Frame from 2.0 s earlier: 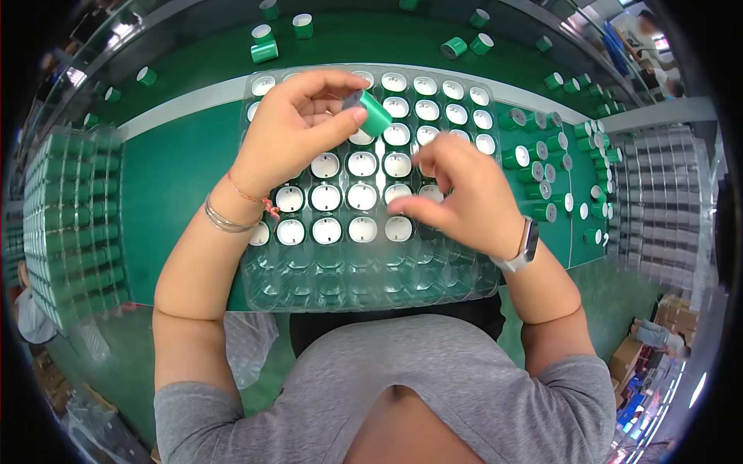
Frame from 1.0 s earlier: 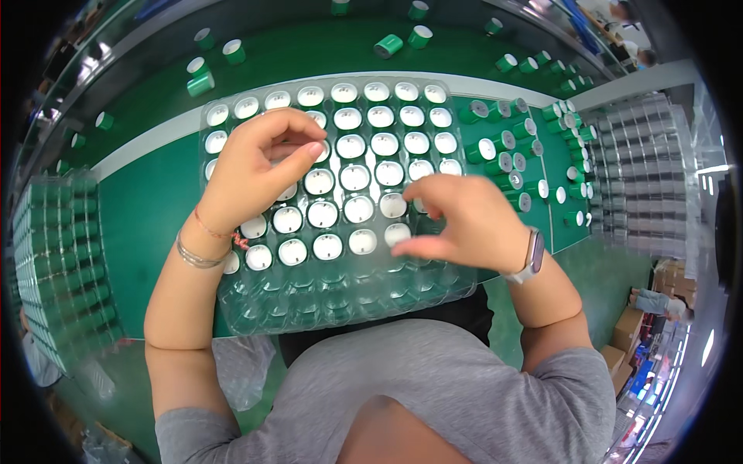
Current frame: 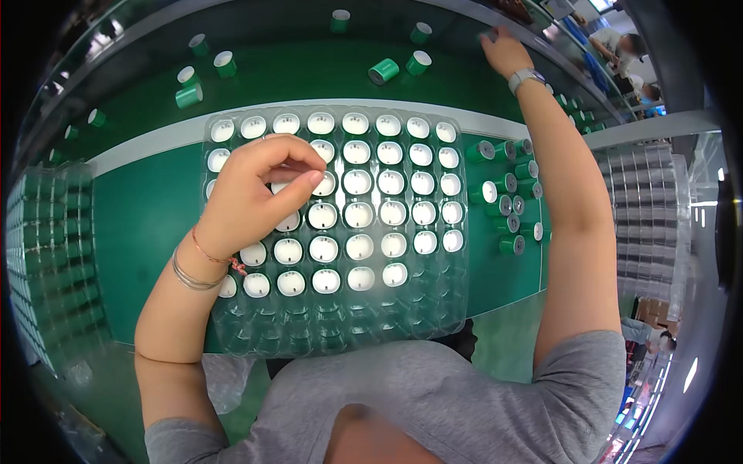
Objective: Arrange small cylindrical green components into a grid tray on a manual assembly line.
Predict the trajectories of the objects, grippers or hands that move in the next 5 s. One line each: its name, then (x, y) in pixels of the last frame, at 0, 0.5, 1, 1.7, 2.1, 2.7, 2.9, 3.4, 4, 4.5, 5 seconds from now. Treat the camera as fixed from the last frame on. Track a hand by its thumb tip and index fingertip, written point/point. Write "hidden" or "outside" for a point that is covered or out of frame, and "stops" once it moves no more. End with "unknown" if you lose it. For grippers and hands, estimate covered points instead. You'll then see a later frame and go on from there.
green cylinder with white cap: (451, 173) (389, 211) (363, 171) (370, 177) (370, 173) (374, 160) (369, 173) (363, 177) (363, 177) (367, 171) (458, 229)
green cylinder with white cap: (489, 36) (346, 187) (318, 171) (329, 175) (331, 166) (325, 161) (337, 172) (334, 173) (331, 175) stops
left hand: (316, 178)/(320, 167) (346, 217)/(346, 158) (320, 192)/(323, 148) (326, 197)/(334, 149) (320, 160)/(326, 141) (336, 178)/(335, 135) (342, 196)/(339, 150) unknown
right hand: (482, 36)/(494, 27) (355, 204)/(353, 159) (369, 190)/(367, 147) (368, 201)/(358, 162) (368, 179)/(362, 151) (371, 176)/(367, 138) (368, 192)/(361, 147) (360, 192)/(357, 157) (360, 195)/(357, 159) (367, 189)/(357, 150) (445, 239)/(458, 217)

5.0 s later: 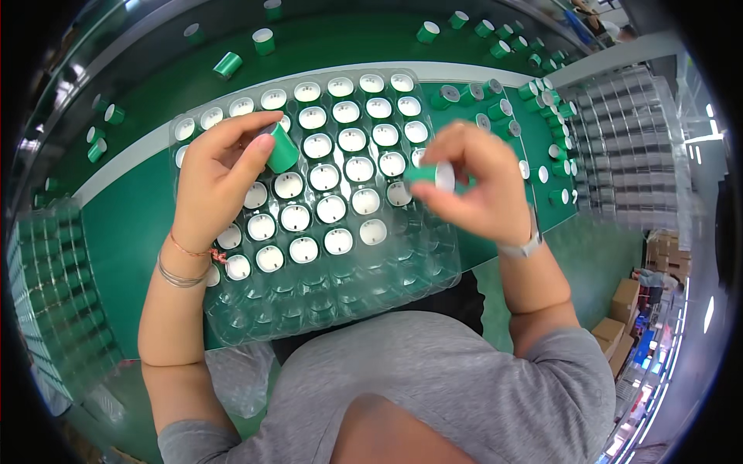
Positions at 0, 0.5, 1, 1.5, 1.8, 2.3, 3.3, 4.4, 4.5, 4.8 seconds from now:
green cylinder with white cap: (431, 177) (420, 227) stops
green cylinder with white cap: (279, 148) (290, 149) (322, 187) (460, 223) (448, 215) stops
green cylinder with white cap: (500, 49) (500, 49) (500, 49) (500, 49) (500, 49) (471, 69) (341, 180) (347, 132) (348, 133) (340, 152)
green cylinder with white cap: (484, 28) (484, 28) (484, 28) (484, 28) (484, 28) (484, 28) (304, 147) (301, 136) (302, 136) (303, 153)
left hand: (269, 139)/(277, 119) (275, 144)/(286, 118) (292, 189)/(309, 152) (301, 164)/(309, 138) (299, 166)/(307, 139) (289, 161)/(297, 138) (308, 173)/(292, 134) (300, 162)/(295, 117) (301, 162)/(296, 116) (297, 144)/(288, 139)
right hand: (421, 191)/(432, 165) (402, 246)/(415, 216) (326, 230)/(317, 176) (450, 237)/(450, 211) (458, 214)/(464, 187) (470, 35)/(492, 3) (322, 159)/(303, 122) (342, 158)/(333, 115) (342, 157)/(333, 115) (340, 138)/(344, 138)

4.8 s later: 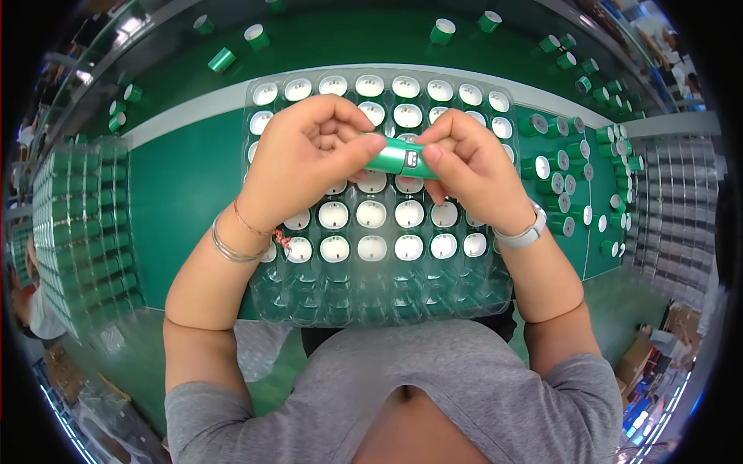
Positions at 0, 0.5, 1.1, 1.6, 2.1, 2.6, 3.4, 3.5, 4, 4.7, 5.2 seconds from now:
green cylinder with white cap: (420, 161) (425, 132) (416, 151) (412, 151) (414, 153) (417, 142) (502, 261) (501, 271) (497, 264) hidden hidden
green cylinder with white cap: (387, 155) (359, 123) (378, 146) (374, 147) (376, 148) (372, 148) (360, 103) (360, 105) (362, 107) (458, 256) (475, 274)
left hand: (379, 143)/(368, 134) (371, 129)/(377, 98) (385, 183)/(393, 119) (392, 184)/(390, 125) (382, 185)/(391, 122) (381, 179)/(378, 124) (362, 114)/(363, 82) (361, 115)/(362, 83) (361, 117)/(363, 86) (380, 159)/(395, 117) (374, 155)/(388, 129)
right hand: (423, 147)/(424, 146) (425, 149)/(432, 117) (418, 174)/(402, 122) (412, 181)/(396, 126) (414, 178)/(398, 126) (416, 170)/(402, 119) (488, 270)/(507, 250) (487, 280)/(509, 262) (489, 275)/(506, 253) (446, 276)/(456, 244) (467, 291)/(470, 266)

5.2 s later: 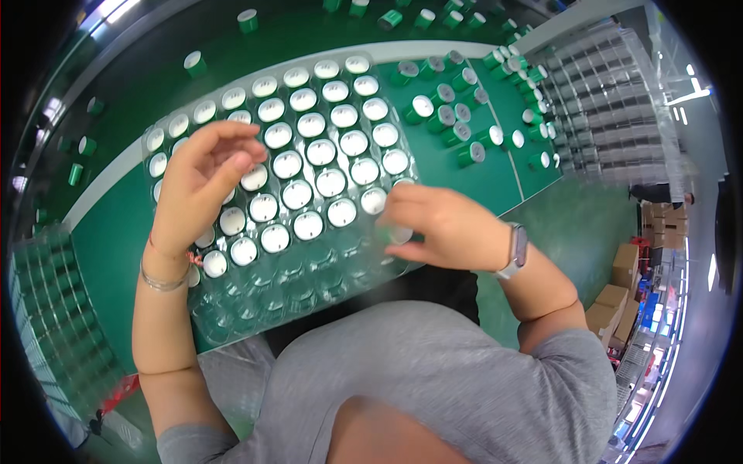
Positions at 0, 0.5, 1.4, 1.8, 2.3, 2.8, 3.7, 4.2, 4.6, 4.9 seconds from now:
green cylinder with white cap: (453, 19) (453, 19) (361, 125) (305, 174) (307, 131) (306, 129) (309, 137) (304, 137) (301, 127) (302, 132)
green cylinder with white cap: (454, 3) (454, 3) (317, 72) (251, 138) (248, 131) (248, 132) (252, 137) (246, 136) (244, 130) (248, 130)
left hand: (248, 155)/(258, 129) (251, 168)/(256, 140) (262, 176)/(246, 122) (261, 171)/(257, 125) (256, 166)/(253, 118) (255, 166)/(253, 118) (259, 167)/(258, 119) (252, 170)/(250, 127) (254, 159)/(239, 103) (252, 163)/(252, 119)
right hand: (395, 252)/(385, 225) (456, 32)/(469, 10) (338, 60)/(328, 65) (278, 122)/(268, 129) (295, 151)/(278, 108) (294, 148)/(281, 110) (299, 108)/(311, 133) (296, 126)/(300, 124) (298, 146)/(285, 107) (297, 152)/(277, 115)

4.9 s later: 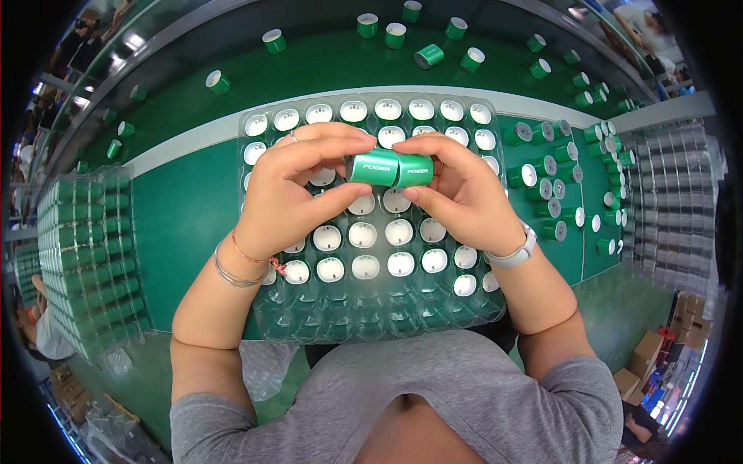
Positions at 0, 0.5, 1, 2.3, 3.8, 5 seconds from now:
green cylinder with white cap: (414, 171) (422, 169) (416, 174) (403, 173) (438, 288) hidden
green cylinder with white cap: (373, 167) (333, 151) (356, 168) hidden (365, 175) (405, 292)
left hand: (360, 192)/(373, 149) (335, 151)/(356, 121) (358, 189)/(380, 130) unknown
right hand: (409, 194)/(397, 150) (414, 190)/(404, 140) (408, 204)/(408, 149) (405, 202)/(399, 152) (430, 305)/(433, 272) (396, 300)/(416, 266)

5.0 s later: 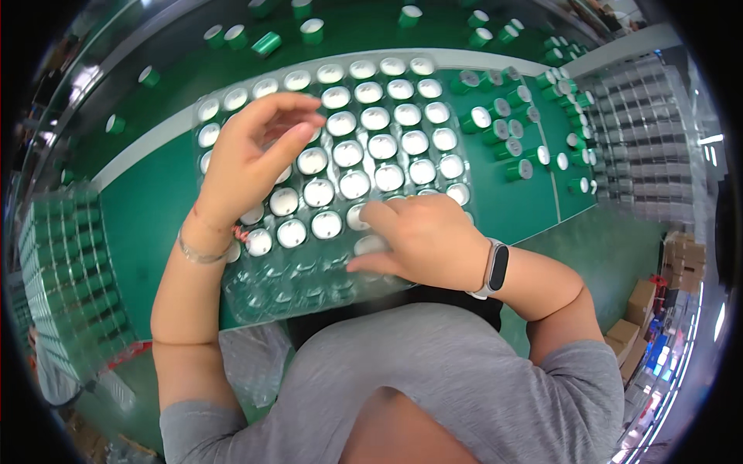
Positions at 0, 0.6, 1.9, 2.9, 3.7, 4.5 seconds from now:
green cylinder with white cap: (481, 37) (465, 22) (359, 93) (347, 105) stops
green cylinder with white cap: (477, 19) (477, 19) (303, 115) (314, 122) stops
left hand: (310, 129)/(316, 106) (300, 139)/(305, 117) (307, 138)/(303, 96) (313, 144)/(312, 101) (314, 141)/(312, 100) (306, 145)/(304, 92)
right hand: (364, 259)/(379, 221) (455, 38)/(477, 11) (357, 120)/(351, 89) (353, 138)/(339, 98) (351, 140)/(341, 97) (355, 139)/(344, 92)

